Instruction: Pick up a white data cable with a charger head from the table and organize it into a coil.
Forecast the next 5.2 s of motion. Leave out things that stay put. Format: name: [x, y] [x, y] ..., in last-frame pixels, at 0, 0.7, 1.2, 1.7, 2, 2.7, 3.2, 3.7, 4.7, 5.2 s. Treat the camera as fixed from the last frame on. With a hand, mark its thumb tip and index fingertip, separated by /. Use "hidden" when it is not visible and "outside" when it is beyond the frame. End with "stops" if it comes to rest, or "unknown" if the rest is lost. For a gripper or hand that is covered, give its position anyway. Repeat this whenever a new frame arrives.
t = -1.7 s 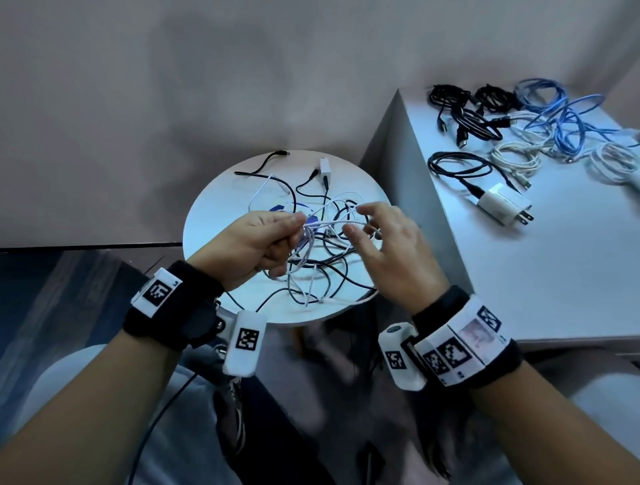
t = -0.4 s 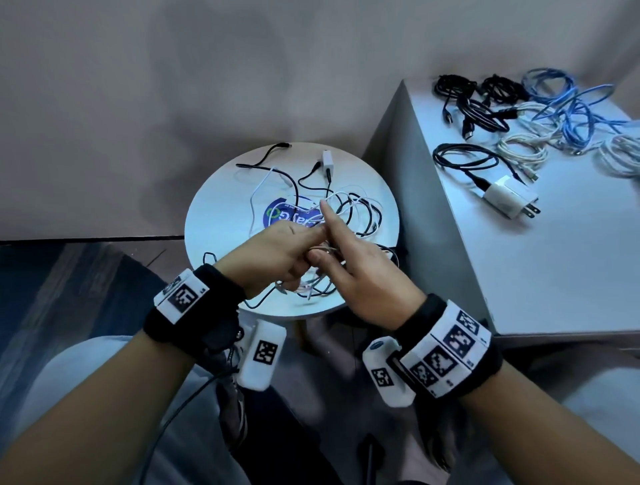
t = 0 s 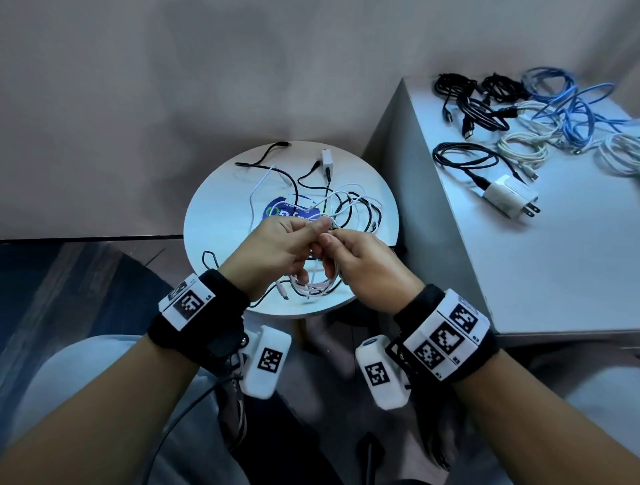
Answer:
white data cable: [315, 265] [336, 242] [318, 251] [344, 244] [341, 245] [323, 234] [332, 226] [324, 231] [350, 220] [340, 217]
left hand: [329, 218]/[326, 249] [326, 235]/[321, 234] [313, 236]/[312, 243] [328, 215]/[321, 233] [328, 230]/[345, 203] [302, 213]/[326, 220] [304, 208]/[332, 180] [317, 214]/[326, 198] [331, 211]/[328, 203] [317, 220]/[319, 218]
right hand: [320, 235]/[321, 260] [352, 212]/[357, 240] [328, 229]/[333, 255] [353, 211]/[358, 239] [358, 211]/[344, 232] [356, 215]/[346, 213] [353, 217]/[341, 206] [343, 213]/[328, 199] [394, 178]/[378, 197] [376, 199]/[375, 200]

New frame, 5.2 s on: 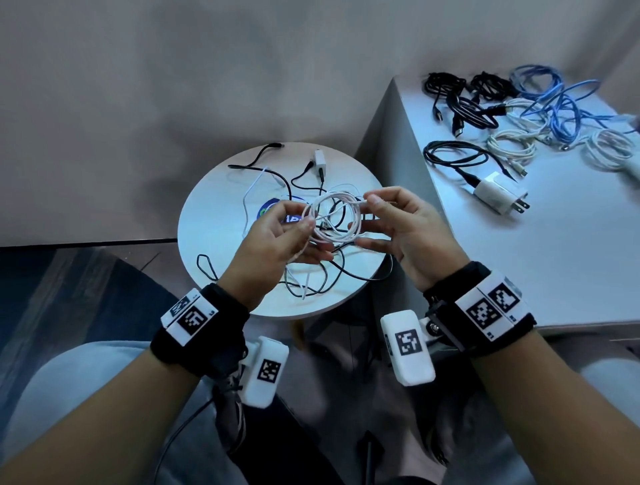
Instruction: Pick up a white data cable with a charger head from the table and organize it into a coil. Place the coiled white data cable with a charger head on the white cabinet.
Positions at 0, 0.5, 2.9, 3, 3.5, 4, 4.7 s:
white data cable: [333, 217] [330, 221] [569, 167] stops
white data cable: [245, 200] [245, 200] [245, 200] [245, 200] [245, 200] [303, 222] [287, 210]
left hand: [309, 220]/[311, 219] [308, 222]/[311, 218] [375, 377]/[361, 371] [381, 391]/[369, 382] [316, 280]/[300, 279] [297, 208]/[320, 209] [251, 186]/[248, 204]
right hand: [367, 199]/[366, 199] [350, 212]/[338, 215] [408, 84]/[408, 100] [353, 113]/[355, 131] [324, 264]/[320, 262] [308, 250]/[305, 254] [324, 229]/[328, 259]

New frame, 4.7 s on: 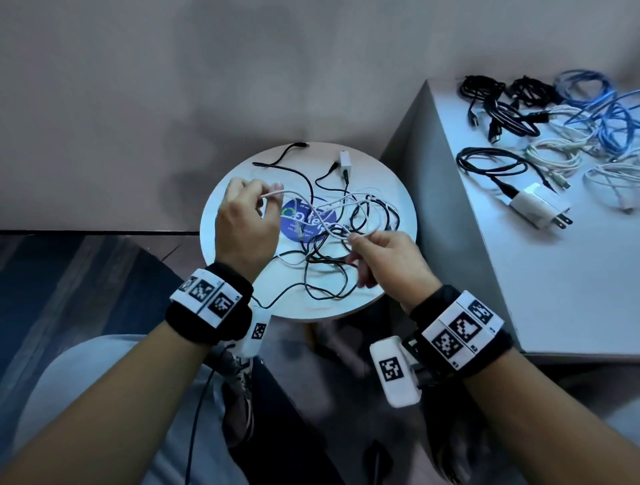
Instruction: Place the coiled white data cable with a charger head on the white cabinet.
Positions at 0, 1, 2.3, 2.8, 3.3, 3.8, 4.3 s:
white data cable: [312, 212] [352, 179] [331, 248] [339, 257] [291, 218] [299, 220] [329, 249]
left hand: [277, 185]/[273, 203] [311, 199]/[300, 226] [334, 231]/[338, 252] [331, 220]/[335, 244] [257, 166]/[296, 170] [304, 200]/[311, 192] [328, 222]/[328, 241]
right hand: [349, 233]/[350, 264] [412, 177]/[396, 189] [325, 270]/[339, 278] [342, 217]/[359, 238] [318, 250]/[319, 256] [313, 271]/[304, 273] [346, 217]/[334, 242]

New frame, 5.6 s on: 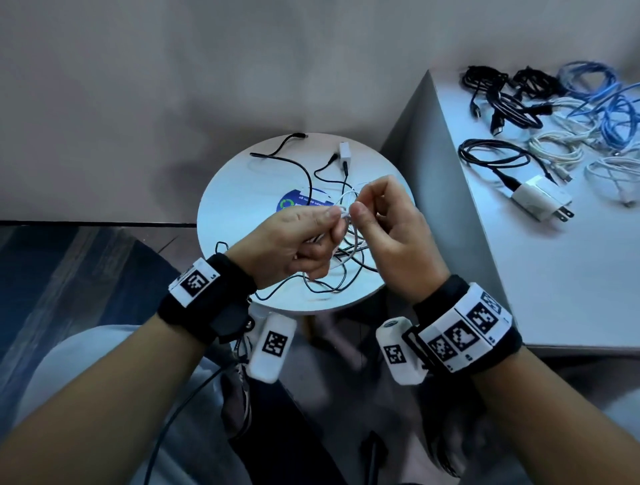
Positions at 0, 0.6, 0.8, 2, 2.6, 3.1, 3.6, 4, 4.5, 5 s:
white data cable: [340, 235] [295, 200] [287, 208] [320, 250] [319, 244] [322, 249] [319, 258] [317, 244] [319, 249] [322, 243]
left hand: [338, 207]/[342, 238] [269, 157]/[309, 155] [275, 165]/[303, 161] [333, 202]/[315, 243] [330, 201]/[333, 215] [332, 226]/[333, 221] [330, 222]/[330, 232] [328, 205]/[325, 224] [322, 194]/[325, 221] [309, 218]/[319, 224]
right hand: [356, 205]/[362, 211] [335, 237]/[337, 244] [322, 251]/[334, 261] [327, 219]/[320, 245] [332, 212]/[329, 239] [334, 234]/[332, 217] [340, 247]/[336, 214] [330, 229]/[329, 247] [329, 233]/[324, 249] [349, 219]/[335, 210]

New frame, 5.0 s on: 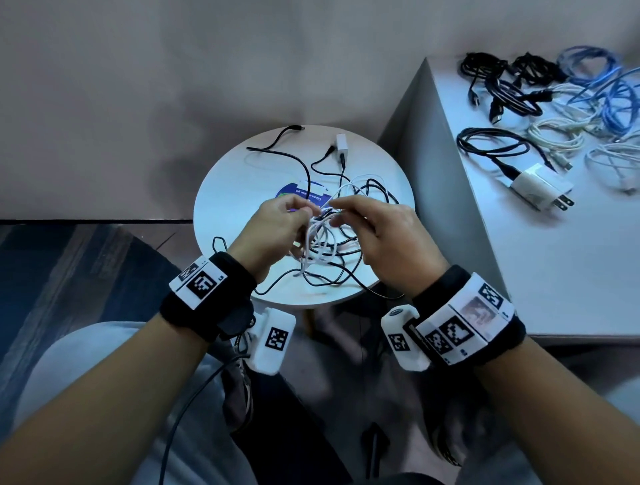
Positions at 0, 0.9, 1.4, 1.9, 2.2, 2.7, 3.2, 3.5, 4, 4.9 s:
white data cable: [320, 236] [327, 221] [341, 214] [287, 224] [322, 247] [341, 243] [327, 207] [291, 203] [328, 224] [325, 231]
left hand: [306, 211]/[317, 217] [290, 185]/[311, 169] [320, 191]/[334, 211] [267, 147]/[306, 150] [331, 204]/[320, 245] [332, 207]/[338, 239] [310, 174]/[320, 201] [266, 149]/[303, 152] [333, 202]/[332, 241] [329, 209]/[313, 235]
right hand: [346, 211]/[332, 202] [356, 215]/[338, 207] [350, 200]/[341, 211] [293, 272]/[310, 292] [338, 243]/[327, 259] [323, 237]/[339, 241] [357, 186]/[356, 206] [298, 250]/[304, 264] [346, 213]/[352, 211] [338, 241]/[334, 247]

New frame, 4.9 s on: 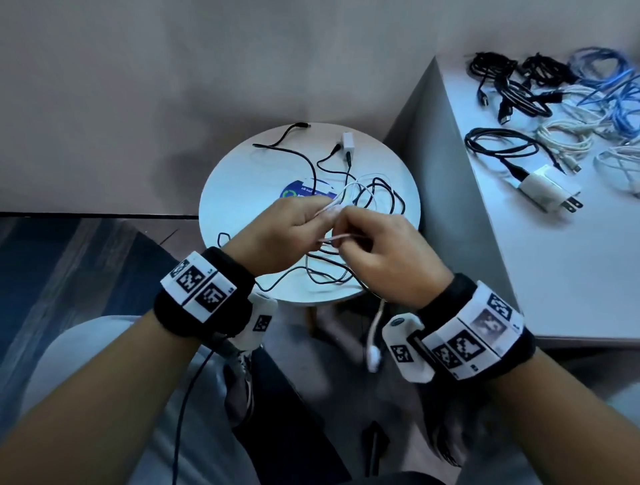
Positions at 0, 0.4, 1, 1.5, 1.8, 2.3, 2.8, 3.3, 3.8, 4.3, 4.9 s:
white data cable: [332, 228] [333, 201] [328, 201] [327, 236] [332, 243] [341, 233] [337, 233] [329, 240] [340, 224] [340, 230] [351, 230]
left hand: [337, 206]/[320, 232] [314, 165]/[320, 200] [340, 207]/[338, 201] [345, 196]/[312, 244] [344, 193]/[323, 234] [327, 208]/[317, 223] [341, 228]/[336, 218] [322, 222]/[343, 217] [344, 198]/[344, 204] [336, 194]/[338, 221] [341, 198]/[360, 192]
right hand: [345, 239]/[342, 245] [358, 201]/[358, 214] [318, 255]/[331, 269] [316, 238]/[329, 211] [338, 210]/[344, 242] [353, 207]/[366, 233] [347, 205]/[346, 238] [331, 216]/[343, 248] [366, 216]/[347, 222] [364, 202]/[361, 201] [357, 221]/[342, 213]

